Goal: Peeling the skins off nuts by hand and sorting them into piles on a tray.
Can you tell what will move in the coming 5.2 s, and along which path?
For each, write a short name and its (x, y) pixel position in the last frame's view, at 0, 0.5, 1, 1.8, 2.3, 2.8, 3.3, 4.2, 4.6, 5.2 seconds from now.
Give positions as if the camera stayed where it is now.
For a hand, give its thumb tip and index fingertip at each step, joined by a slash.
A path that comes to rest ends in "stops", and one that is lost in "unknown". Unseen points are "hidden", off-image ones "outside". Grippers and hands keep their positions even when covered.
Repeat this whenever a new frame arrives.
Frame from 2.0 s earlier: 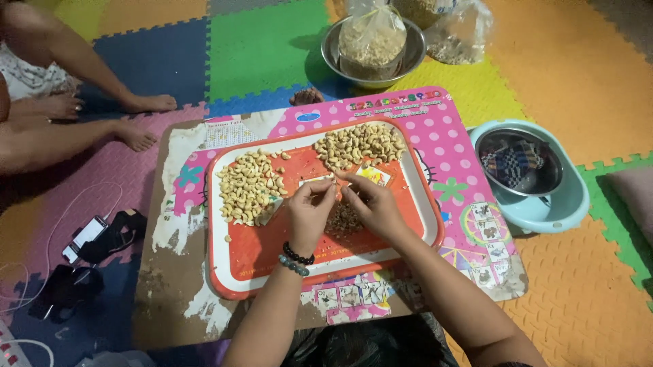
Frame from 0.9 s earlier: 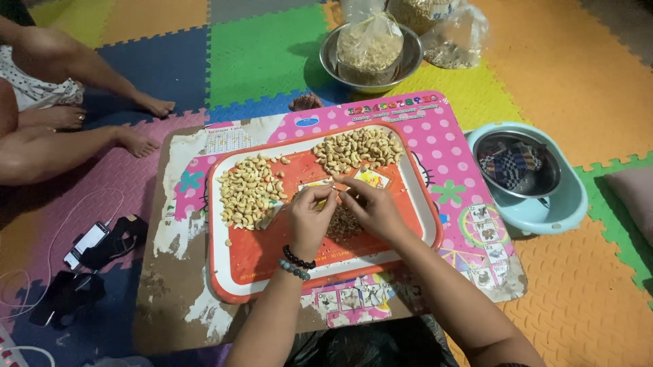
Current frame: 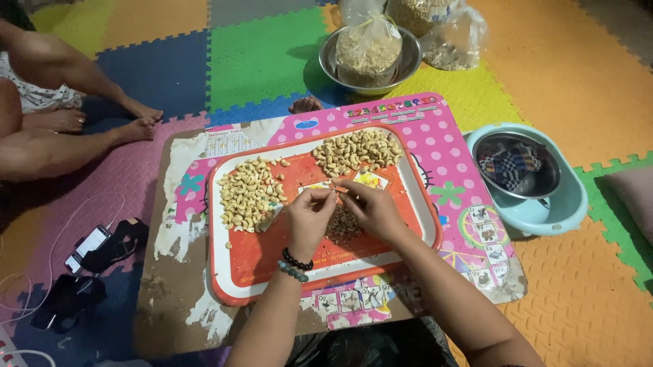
small thin peeling knife: (345, 191) (349, 185) (355, 182) (343, 186) (344, 187) (342, 187) (342, 190) (344, 188) stops
left hand: (335, 195)/(332, 193) (335, 192)/(335, 196) (314, 187)/(309, 175) (323, 184)/(324, 177) (328, 187)/(326, 181) (328, 186)/(326, 181) (330, 188)/(328, 182) stops
right hand: (343, 196)/(339, 183) (352, 185)/(348, 176) (355, 180)/(352, 170) (340, 190)/(337, 177) (340, 192)/(338, 180) (340, 192)/(337, 180) (339, 194)/(337, 187) (337, 191)/(336, 174) (339, 192)/(339, 177) (341, 187)/(340, 175)

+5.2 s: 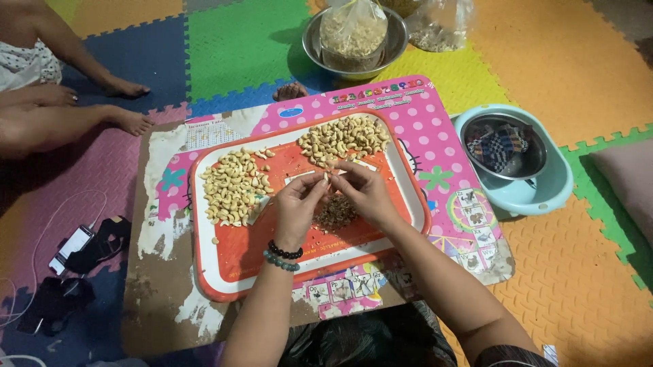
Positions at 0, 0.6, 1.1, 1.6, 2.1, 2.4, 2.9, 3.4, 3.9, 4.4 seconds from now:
small thin peeling knife: (338, 175) (338, 178) (336, 175) (335, 177) (335, 178) (335, 180) (332, 177) (333, 180) (332, 178) (373, 150)
left hand: (324, 182)/(323, 177) (324, 180)/(324, 176) (321, 178)/(320, 167) (322, 179)/(319, 169) (324, 181)/(321, 173) (323, 182)/(320, 174) (319, 178)/(318, 170) (319, 178)/(320, 174) (319, 178)/(319, 174) (296, 173)/(289, 159)
right hand: (333, 178)/(331, 165) (335, 176)/(331, 169) (334, 180)/(333, 163) (331, 184)/(332, 166) (330, 181)/(331, 171) (330, 180)/(329, 175) (331, 183)/(328, 165) (330, 183)/(329, 172) (331, 181)/(328, 169) (372, 145)/(373, 129)

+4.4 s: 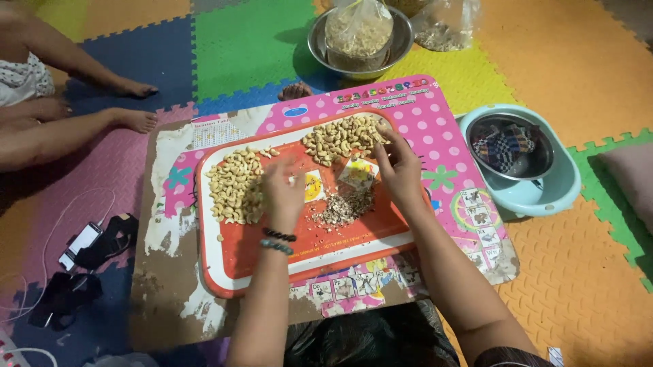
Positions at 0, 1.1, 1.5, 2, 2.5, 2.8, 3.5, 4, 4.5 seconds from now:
small thin peeling knife: (380, 150) (344, 176) (343, 176) (341, 177) (342, 174) (342, 177) stops
left hand: (303, 172)/(295, 158) (322, 179)/(328, 174) (320, 177)/(324, 173) (320, 176)/(323, 172) (324, 176)/(324, 172) (326, 176)/(326, 174) (328, 176)/(323, 169) (329, 181)/(322, 167) (331, 185)/(320, 168)
right hand: (378, 145)/(380, 128) (339, 180)/(335, 167) (339, 178)/(333, 167) (338, 181)/(334, 170) (339, 180)/(334, 165) (337, 180)/(334, 169) (335, 181)/(333, 170) (336, 184)/(332, 167) (339, 183)/(334, 175)

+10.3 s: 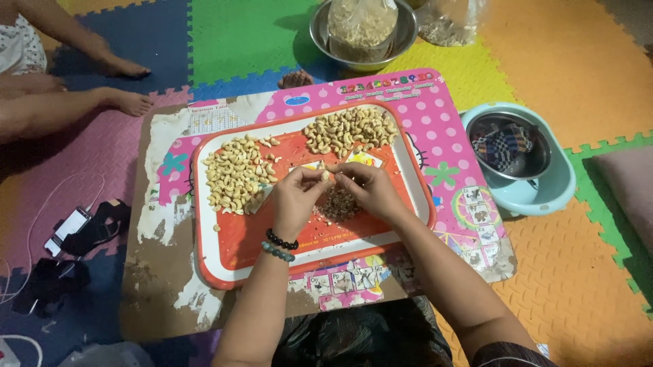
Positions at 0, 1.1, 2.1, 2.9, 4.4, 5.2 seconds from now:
small thin peeling knife: (337, 174) (339, 175) (342, 174) (349, 162) (360, 159) (345, 166)
left hand: (329, 183)/(322, 172) (332, 180)/(323, 172) (316, 179)/(312, 172) (329, 169)/(326, 159) (318, 160)/(320, 152) (336, 180)/(331, 173)
right hand: (337, 178)/(334, 170) (338, 178)/(335, 172) (345, 180)/(338, 170) (360, 154)/(363, 134) (356, 160)/(353, 150) (336, 175)/(346, 142)

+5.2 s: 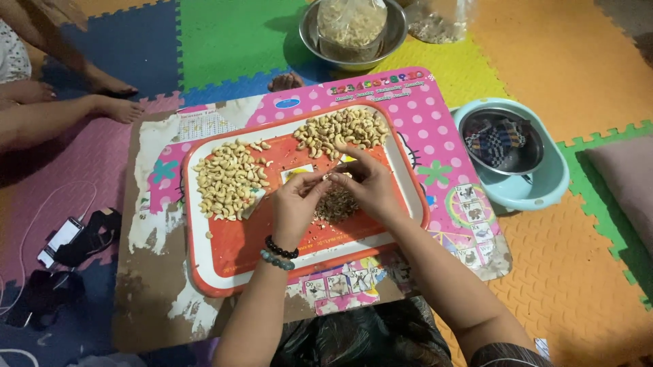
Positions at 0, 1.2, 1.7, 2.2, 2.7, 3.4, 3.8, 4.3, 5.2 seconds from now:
left hand: (329, 183)/(324, 175) (318, 176)/(314, 169) (315, 175)/(312, 169) (319, 176)/(315, 171) (318, 173)/(316, 170) (316, 174)/(315, 175) (313, 171)/(313, 169) (320, 174)/(319, 170) (320, 177)/(316, 169)
right hand: (329, 178)/(338, 144) (329, 178)/(325, 162) (326, 181)/(324, 165) (329, 178)/(325, 173) (327, 177)/(324, 165) stops

